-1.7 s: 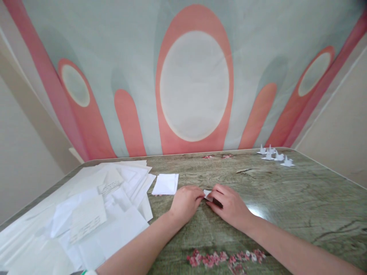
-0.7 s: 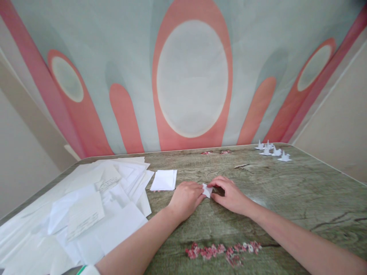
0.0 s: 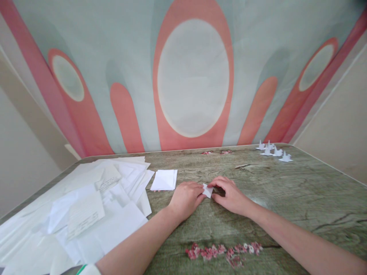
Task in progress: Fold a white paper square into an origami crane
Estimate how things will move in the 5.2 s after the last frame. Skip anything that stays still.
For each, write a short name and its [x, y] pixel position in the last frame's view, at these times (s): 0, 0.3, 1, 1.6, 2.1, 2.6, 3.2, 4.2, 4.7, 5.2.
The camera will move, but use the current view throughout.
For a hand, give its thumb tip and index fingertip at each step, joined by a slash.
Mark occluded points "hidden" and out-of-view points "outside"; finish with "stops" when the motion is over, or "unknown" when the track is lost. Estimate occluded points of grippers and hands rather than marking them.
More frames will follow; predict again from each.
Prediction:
right hand: [216, 195]/[209, 189] [215, 195]/[209, 189] [215, 195]/[209, 189] [211, 192]/[208, 188] [210, 192]/[208, 189] [211, 193]/[208, 188] [210, 191]/[208, 187] [212, 190]/[206, 187] [209, 187]/[206, 190] [208, 187]/[204, 190]

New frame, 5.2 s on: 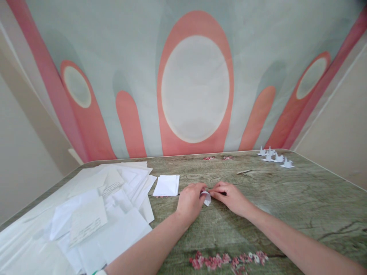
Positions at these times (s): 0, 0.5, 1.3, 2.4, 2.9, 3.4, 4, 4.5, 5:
left hand: [203, 196]/[207, 189] [203, 196]/[207, 189] [209, 202]/[208, 190] [207, 195]/[211, 194] [207, 196]/[212, 196] stops

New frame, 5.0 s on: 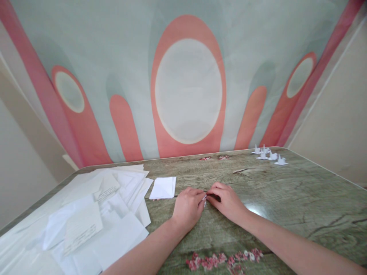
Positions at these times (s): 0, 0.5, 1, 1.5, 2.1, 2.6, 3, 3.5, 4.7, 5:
left hand: [205, 199]/[209, 198] [203, 202]/[207, 199] [210, 209]/[208, 198] [210, 214]/[209, 200] [211, 215]/[209, 199] [211, 216]/[208, 200] [211, 214]/[208, 199] [203, 205]/[206, 195] [201, 196]/[201, 193] [199, 196]/[198, 192]
right hand: [208, 196]/[205, 197] [212, 197]/[205, 197] [214, 198]/[206, 198] [215, 202]/[208, 203] [211, 202]/[206, 204] [214, 199]/[207, 206] [215, 198]/[203, 197] [213, 199]/[206, 198] [208, 193]/[206, 196] [208, 192]/[208, 195]

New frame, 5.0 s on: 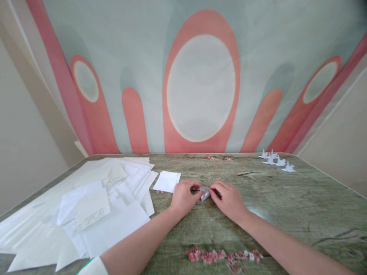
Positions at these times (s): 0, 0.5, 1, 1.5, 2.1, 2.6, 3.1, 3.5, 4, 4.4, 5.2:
left hand: [202, 192]/[201, 189] [199, 191]/[199, 192] [202, 192]/[200, 194] [204, 194]/[204, 196] [208, 194]/[204, 191] [210, 198]/[208, 190] [210, 196]/[210, 190] [210, 194]/[207, 191] [209, 194]/[206, 192] [207, 194]/[206, 191] [206, 194]/[209, 190]

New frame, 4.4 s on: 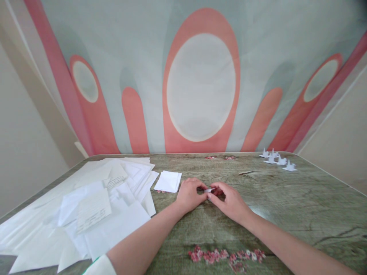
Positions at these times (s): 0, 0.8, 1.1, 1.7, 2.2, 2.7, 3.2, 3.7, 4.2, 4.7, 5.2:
left hand: [208, 194]/[207, 191] [207, 194]/[210, 190] [207, 194]/[210, 189] [206, 193]/[210, 192] [207, 194]/[206, 197] [205, 193]/[205, 195] [205, 194]/[201, 196] [203, 193]/[201, 196] [200, 196]/[204, 197] [199, 196]/[208, 195] [198, 194]/[207, 192]
right hand: [212, 195]/[210, 189] [212, 191]/[210, 193] [212, 191]/[209, 193] [212, 193]/[208, 195] [212, 196]/[206, 194] [213, 195]/[205, 193] [213, 196]/[204, 193] [211, 196]/[205, 195] [214, 200]/[202, 195] [213, 202]/[204, 197] [216, 200]/[204, 198]

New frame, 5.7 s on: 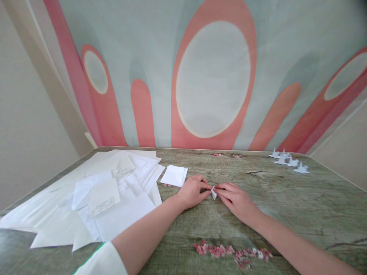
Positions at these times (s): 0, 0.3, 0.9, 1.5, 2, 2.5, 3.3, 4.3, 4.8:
small folded white origami paper: [214, 193] [214, 193] [215, 196] [215, 197] [215, 194] [214, 192] [213, 190] [220, 217] [221, 219]
left hand: [211, 193]/[214, 190] [214, 195]/[213, 195] [216, 195]/[215, 195] [217, 196]/[215, 198] [211, 197]/[213, 196] [212, 204]/[215, 200] [206, 217]/[218, 205] [215, 234]/[227, 231] [218, 233]/[224, 226]
right hand: [220, 195]/[211, 192] [221, 195]/[211, 192] [220, 196]/[211, 193] [222, 197]/[211, 193] [223, 197]/[211, 193] [223, 197]/[212, 194] [217, 198]/[211, 196] [234, 223]/[218, 221] [231, 220]/[223, 217]

